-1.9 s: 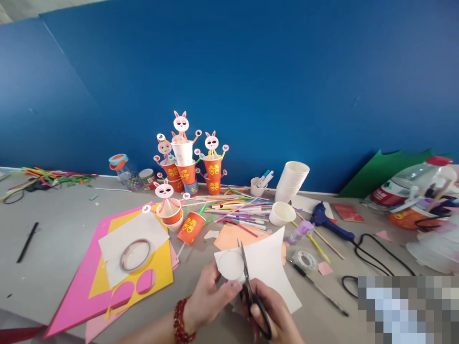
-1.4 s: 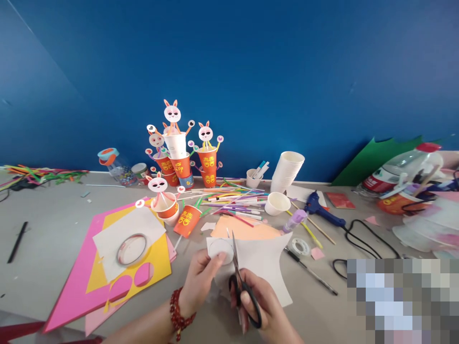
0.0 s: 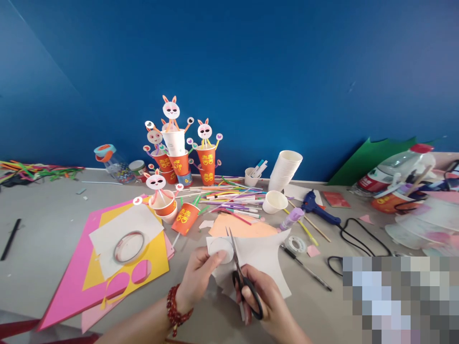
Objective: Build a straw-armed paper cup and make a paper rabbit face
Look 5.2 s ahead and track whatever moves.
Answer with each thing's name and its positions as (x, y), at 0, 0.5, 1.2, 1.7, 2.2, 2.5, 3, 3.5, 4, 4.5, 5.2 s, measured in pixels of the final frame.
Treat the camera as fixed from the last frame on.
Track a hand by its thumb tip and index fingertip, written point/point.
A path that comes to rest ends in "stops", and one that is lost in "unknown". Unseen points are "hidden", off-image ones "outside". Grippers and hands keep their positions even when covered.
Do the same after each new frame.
black-handled scissors: (240, 275) (242, 276) (245, 278) (247, 278) (246, 279) (246, 278) (251, 280) stops
white paper sheet: (256, 266) (253, 269) (245, 280) (242, 286) (240, 290) (239, 290) (242, 293) (241, 294) (241, 296) (239, 298) (235, 301)
white paper circle: (222, 250) (223, 252) (225, 253) (224, 254) (226, 256) stops
left hand: (224, 250)/(226, 265) (223, 251)/(223, 266) (225, 252)/(220, 270) (226, 252)/(223, 268) (224, 251)/(215, 272) (224, 251)/(212, 271) (224, 252)/(209, 269) unknown
right hand: (241, 284)/(244, 294) (243, 286)/(247, 294) (247, 288)/(253, 299) (250, 292)/(256, 301) (247, 293)/(254, 301) (246, 290)/(253, 297) (247, 290)/(258, 298) (248, 291)/(260, 298) (247, 290)/(262, 297) (249, 292)/(264, 299) (247, 292)/(259, 299)

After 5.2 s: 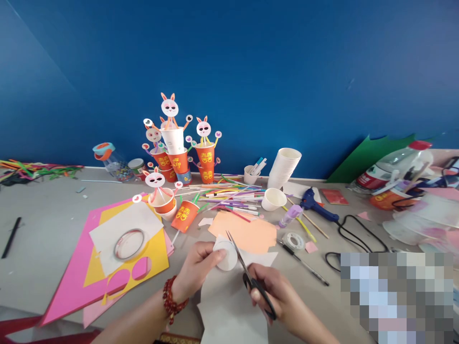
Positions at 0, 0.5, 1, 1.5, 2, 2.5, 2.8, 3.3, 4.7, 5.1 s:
white paper circle: (226, 255) (226, 257) (227, 258) (227, 259) (226, 259) (226, 259) (230, 244) (230, 251) stops
left hand: (227, 248)/(219, 267) (226, 250)/(217, 268) (226, 249)/(217, 268) (226, 249)/(216, 270) (225, 249)/(217, 270) (226, 249)/(213, 268) (224, 249)/(226, 257) (231, 252)/(236, 259) (232, 255)/(237, 264) (230, 254)/(233, 266)
right hand: (245, 287)/(257, 294) (249, 288)/(262, 294) (254, 293)/(266, 294) (256, 293)/(266, 294) (255, 293)/(269, 293) (257, 292)/(270, 290) (254, 279)/(264, 287) (250, 285)/(262, 293) (257, 291)/(269, 293) (258, 291)/(268, 291)

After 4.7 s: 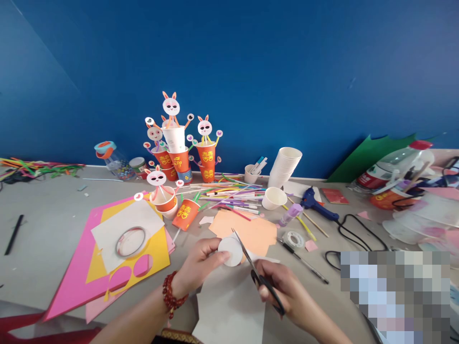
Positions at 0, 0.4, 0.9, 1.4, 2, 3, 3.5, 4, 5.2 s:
left hand: (232, 252)/(238, 261) (230, 252)/(233, 263) (231, 251)/(230, 266) (230, 248)/(228, 264) (229, 247)/(227, 264) (227, 246)/(223, 260) stops

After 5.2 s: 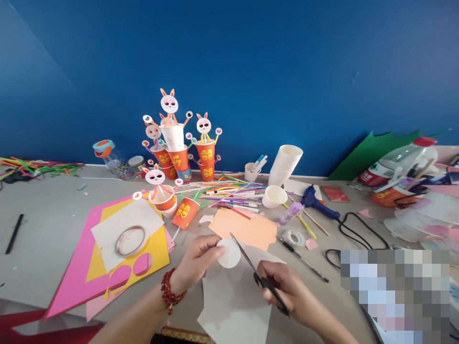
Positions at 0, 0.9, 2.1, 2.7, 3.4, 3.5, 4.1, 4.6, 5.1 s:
black-handled scissors: (257, 275) (255, 276) (257, 277) (257, 277) (257, 279) (257, 279) (257, 278) (257, 279) (262, 267)
right hand: (259, 291)/(271, 288) (259, 293)/(267, 291) (261, 295)/(272, 291) (261, 297)/(273, 290) (262, 298)/(272, 292) (262, 297)/(272, 293) (262, 297)/(273, 292) (261, 299)/(274, 292) (256, 274)/(274, 282)

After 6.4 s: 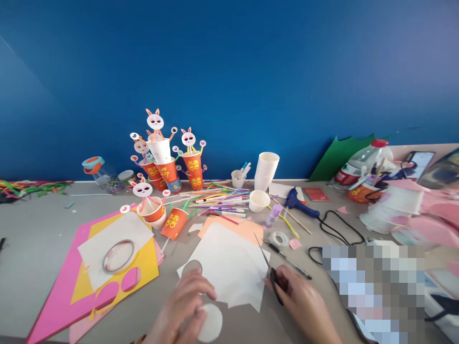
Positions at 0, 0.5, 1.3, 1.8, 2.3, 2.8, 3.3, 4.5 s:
black-handled scissors: (271, 272) (276, 274) (277, 269) (261, 256) (253, 258) stops
white paper sheet: (228, 267) (231, 254) (235, 240) (225, 236) stops
white paper circle: (209, 322) (221, 276) (229, 252) (220, 245) (223, 243) (228, 244) (230, 252) (229, 251)
left hand: (204, 307)/(213, 318) (223, 266)/(223, 278) (228, 244)/(226, 255) (218, 237)/(216, 250) (219, 239)/(223, 247) (219, 246)/(223, 236) (225, 263)/(230, 249) (222, 254)/(228, 242)
right hand: (269, 276)/(283, 288) (272, 280)/(281, 289) (272, 272)/(284, 284) (270, 266)/(271, 269) (231, 245)/(237, 251) (239, 243)/(240, 251) (240, 248)/(240, 252) (298, 242)/(298, 247)

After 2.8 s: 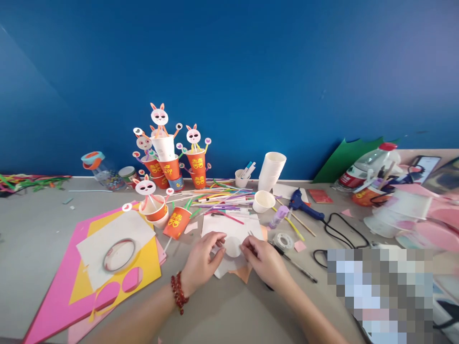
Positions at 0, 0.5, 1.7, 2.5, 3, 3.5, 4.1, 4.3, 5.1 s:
black-handled scissors: (263, 265) (263, 265) (263, 265) (263, 265) (263, 265) (265, 260) (277, 259) (260, 261) (233, 260)
small pink paper scrap: (299, 247) (299, 247) (303, 246) (241, 257) (229, 256) (227, 245) (226, 244) (225, 243) (222, 238)
left hand: (223, 248)/(227, 237) (229, 266)/(234, 251) (227, 256)/(232, 244) (235, 265)/(236, 262) (225, 252)/(228, 259) (224, 242)/(223, 248) (226, 243)/(225, 244) (226, 241)/(224, 244) (222, 239)/(215, 220)
right hand: (243, 245)/(244, 253) (244, 250)/(244, 254) (303, 245)/(303, 250) (239, 247)/(245, 256) (231, 257)/(235, 263) (272, 268)/(279, 271) (288, 270)/(290, 274) (265, 275)/(266, 277) (233, 276)/(249, 275)

